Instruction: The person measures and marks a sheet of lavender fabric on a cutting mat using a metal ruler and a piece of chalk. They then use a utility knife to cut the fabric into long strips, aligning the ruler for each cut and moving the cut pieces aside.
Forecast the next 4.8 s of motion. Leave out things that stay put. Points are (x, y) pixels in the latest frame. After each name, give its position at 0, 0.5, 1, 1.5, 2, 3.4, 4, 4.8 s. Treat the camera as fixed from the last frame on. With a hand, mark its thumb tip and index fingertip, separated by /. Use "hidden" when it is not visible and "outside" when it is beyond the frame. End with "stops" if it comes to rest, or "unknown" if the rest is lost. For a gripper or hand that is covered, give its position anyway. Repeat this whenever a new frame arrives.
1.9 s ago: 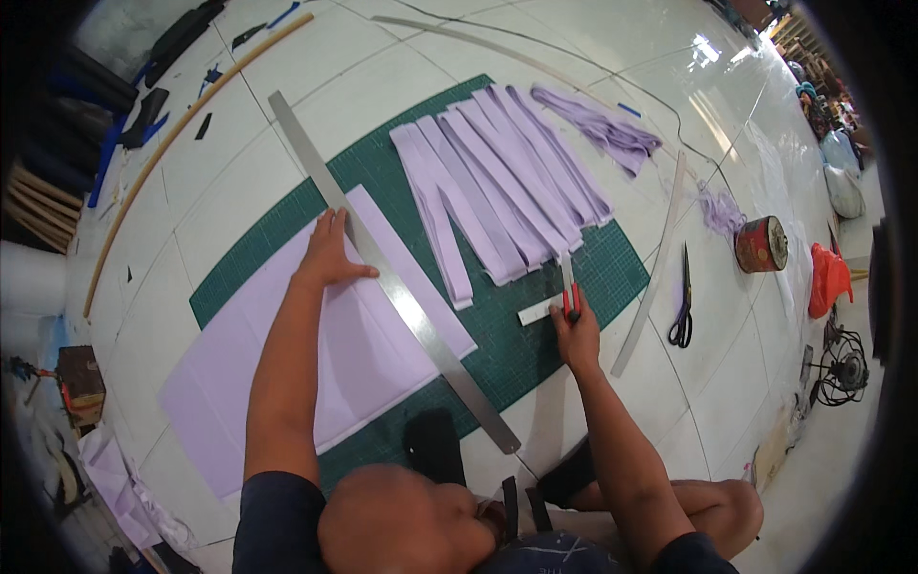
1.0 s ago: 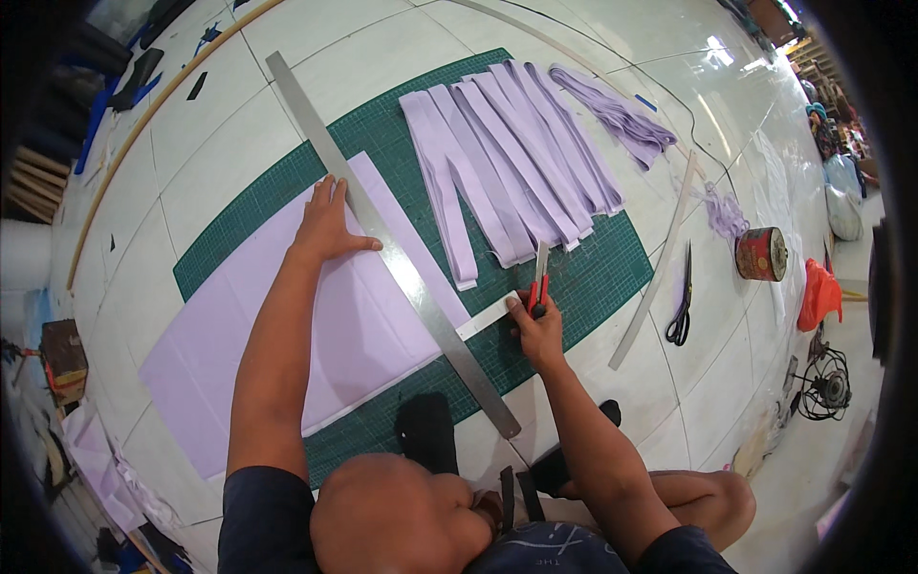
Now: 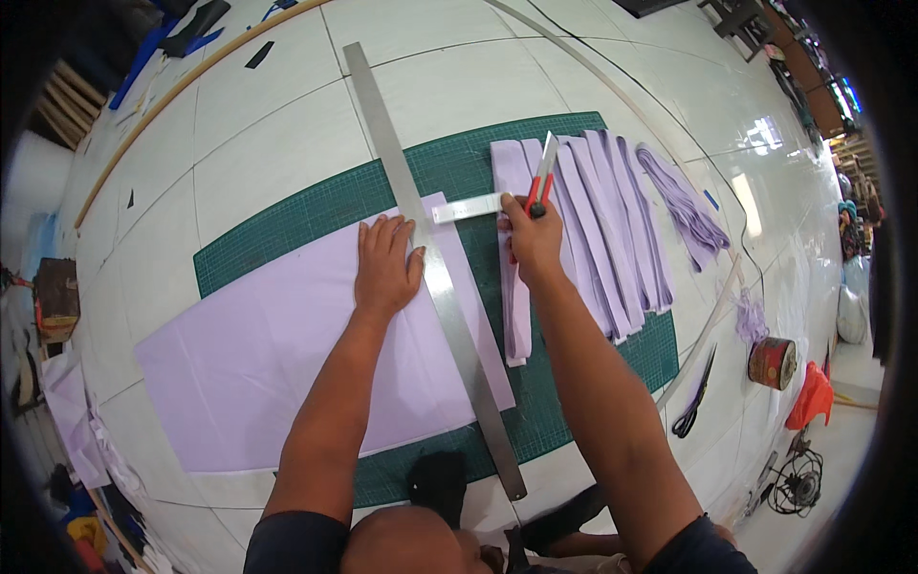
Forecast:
long metal ruler: (433, 267) (428, 253) (426, 244) (426, 243) (426, 243) (438, 277) (438, 299) (437, 297)
red utility knife: (542, 187) (514, 169) (516, 172) (512, 174) (513, 178) (624, 296) (581, 376) (579, 376)
short white measuring piece: (468, 208) (454, 196) (455, 197) (459, 205) (459, 208) (547, 315) (527, 394) (526, 395)
left hand: (418, 250)/(411, 222) (418, 253)/(412, 228) (421, 256)/(415, 229) (421, 256)/(415, 229) (421, 256)/(415, 229) (427, 258)/(410, 222) (424, 307)/(407, 215) (422, 307)/(404, 215)
right hand: (506, 198)/(513, 204) (485, 187)/(496, 191) (487, 188)/(497, 192) (491, 195)/(500, 201) (490, 198)/(501, 201) (579, 299)/(582, 298) (553, 381)/(557, 378) (551, 383)/(555, 379)

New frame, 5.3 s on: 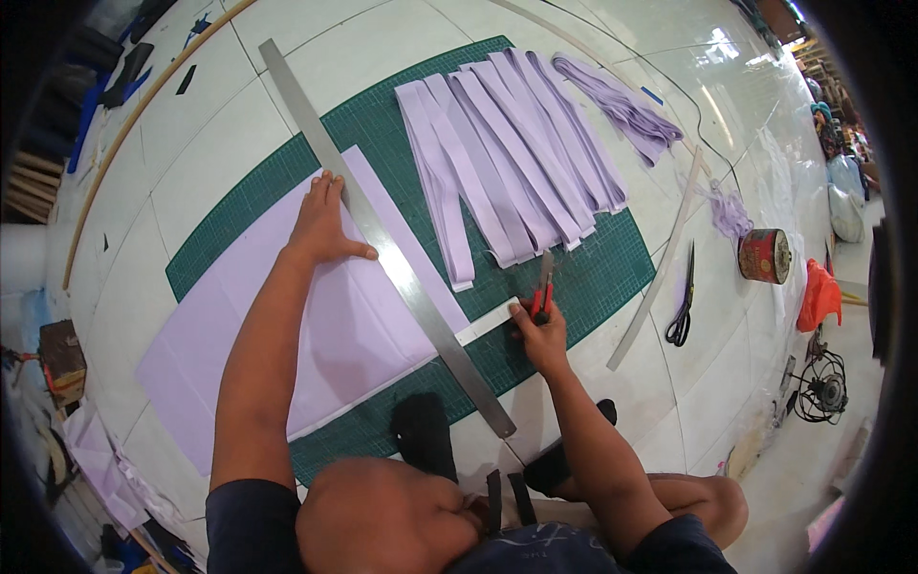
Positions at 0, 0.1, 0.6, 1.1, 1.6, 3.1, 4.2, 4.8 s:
long metal ruler: (384, 246) (384, 247) (383, 243) (385, 239) (376, 226) (379, 234) stops
red utility knife: (542, 296) (544, 295) (546, 288) (587, 262) (392, 201) (491, 355) (406, 248) (498, 364)
short white measuring piece: (488, 321) (488, 322) (488, 322) (557, 305) stops
right hand: (513, 306)/(519, 303) (514, 306)/(520, 302) (521, 302)/(528, 299) (564, 273)/(577, 272) (389, 226)/(410, 222) (490, 384)/(508, 371) (405, 279)/(421, 266) (500, 390)/(517, 378)

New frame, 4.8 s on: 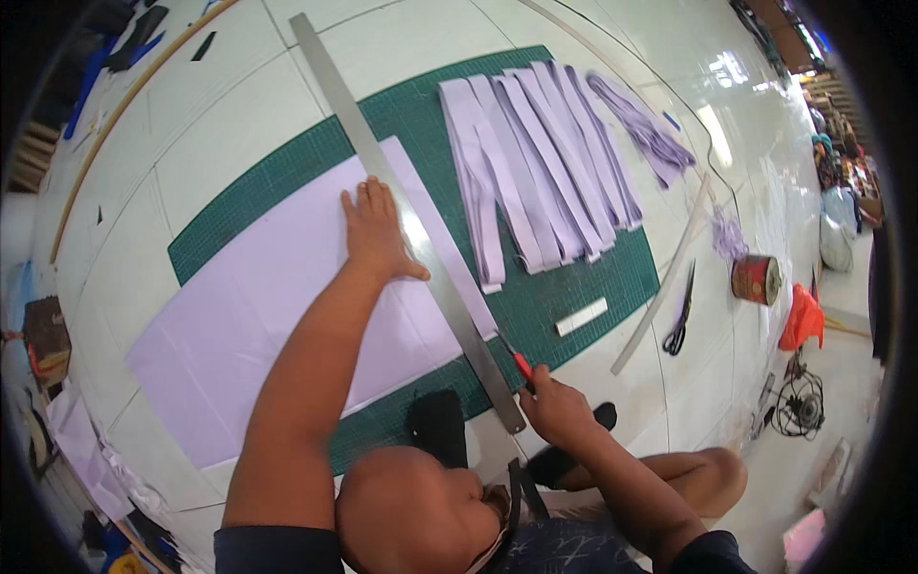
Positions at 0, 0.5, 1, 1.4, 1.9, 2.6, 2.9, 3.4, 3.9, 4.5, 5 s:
red utility knife: (521, 363) (401, 165) (392, 159) (469, 295) (518, 366) (401, 170) (400, 167) (396, 167) (454, 264) (536, 360) (535, 365)
left hand: (418, 276)/(379, 185) (422, 280)/(392, 189) (423, 280)/(392, 189) (424, 275)/(385, 184) (420, 278)/(381, 184) (425, 277)/(392, 187) (423, 278)/(392, 187) (424, 278)/(391, 188) (422, 275)/(384, 182) (419, 237)/(380, 174) (398, 152)/(387, 138)
right hand: (521, 388)/(537, 377) (396, 190)/(418, 191) (390, 183)/(410, 183) (471, 325)/(485, 315) (517, 386)/(534, 377) (391, 189)/(414, 193) (391, 188)/(414, 193) (391, 187)/(412, 190) (461, 293)/(472, 288) (531, 390)/(548, 384) (526, 390)/(543, 384)

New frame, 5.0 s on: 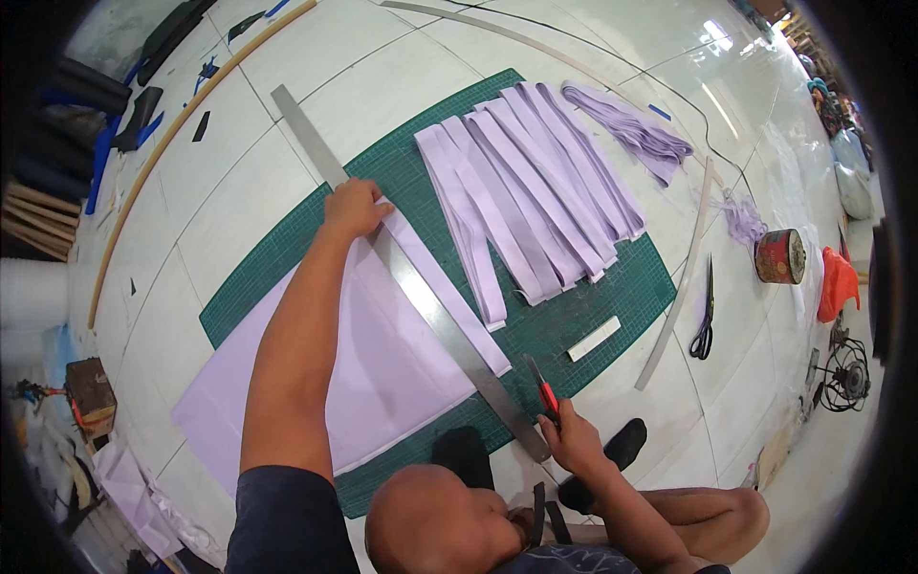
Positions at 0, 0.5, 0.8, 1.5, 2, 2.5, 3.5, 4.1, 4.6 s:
long metal ruler: (409, 283) (404, 268) (399, 269) (406, 277) (408, 284) (401, 283) (410, 278) (410, 294) (437, 310)
red utility knife: (546, 395) (409, 248) (391, 232) (447, 308) (564, 405) (562, 406) (446, 272) (398, 352) (501, 274)
lavender fabric strip: (445, 286) (391, 222) (391, 222) (391, 222) (391, 222) (441, 245) stops
left hand: (385, 210)/(373, 197) (401, 280)/(359, 220) (397, 281)/(361, 220) (401, 289)/(359, 219) (390, 240)/(354, 204) (401, 153)/(386, 131) outside outside (263, 406)/(252, 386)
right hand: (539, 420)/(557, 412) (418, 282)/(432, 266) (396, 266)/(408, 248) (469, 337)/(471, 327) (565, 437)/(577, 426) (560, 433)/(570, 423) (436, 296)/(444, 306) (405, 385)/(420, 361) (487, 299)/(499, 290)

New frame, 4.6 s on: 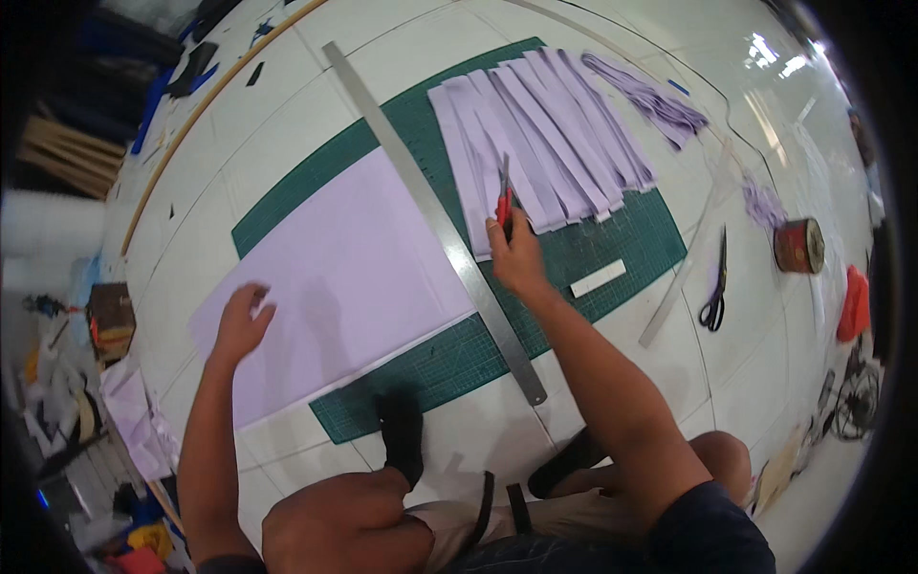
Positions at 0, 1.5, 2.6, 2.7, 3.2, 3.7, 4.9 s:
long metal ruler: (443, 230) (399, 211) (412, 245) (412, 245) (419, 239) (407, 225) (387, 178)
red utility knife: (505, 202) (491, 342) (624, 260) (632, 249) (644, 281) (625, 286) (450, 124)
short white measuring piece: (597, 278) (597, 278) (597, 278) (597, 278) (597, 278) (593, 282) (406, 142)
left hand: (270, 309)/(263, 290) (378, 197)/(366, 173) (276, 209)/(275, 185) (294, 226)/(292, 198) (413, 246)/(387, 188) (402, 231)/(373, 171) (406, 232)/(376, 171)
right hand: (490, 222)/(503, 220) (477, 364)/(500, 352) (618, 274)/(626, 278) (623, 261)/(632, 266) (619, 283)/(635, 289) (600, 284)/(620, 278) (430, 135)/(448, 132)

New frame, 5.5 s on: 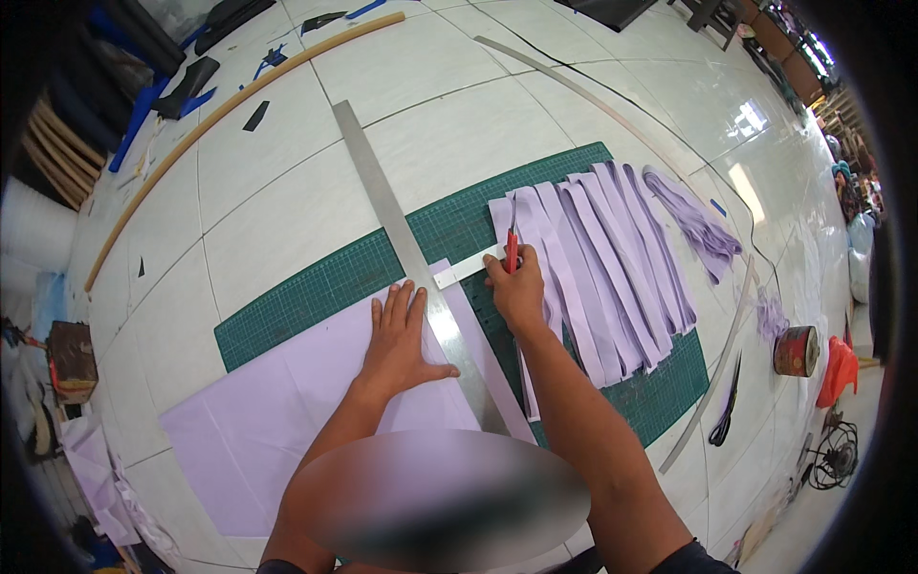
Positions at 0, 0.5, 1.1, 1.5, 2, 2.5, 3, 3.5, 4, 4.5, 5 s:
long metal ruler: (436, 309) (464, 363) (464, 373) (461, 372) (460, 383) (467, 380) (467, 374) (469, 374) (463, 364) (452, 341) (451, 348)
red utility knife: (512, 247) (629, 401) (591, 425) (587, 422) (634, 437) (520, 473) (521, 479) (540, 477) (536, 406) (450, 294) (446, 285)
short white measuring piece: (468, 267) (580, 421) (559, 443) (555, 440) (615, 433) stops
left hand: (454, 372)/(418, 291) (450, 365)/(421, 279) (444, 359)/(416, 277) (439, 357)/(411, 275) (429, 354)/(408, 276) (442, 358)/(419, 275) (444, 359)/(418, 277) (446, 360)/(419, 278) (458, 386)/(421, 289) (453, 377)/(430, 294) (463, 385)/(437, 293)
right hand: (488, 258)/(505, 254) (599, 407)/(614, 394) (572, 430)/(580, 418) (567, 427)/(577, 415) (620, 433)/(636, 430) (512, 494)/(532, 474) (517, 495)/(534, 475) (533, 489)/(545, 474) (524, 431)/(537, 416) (446, 324)/(464, 317) (438, 310)/(457, 305)

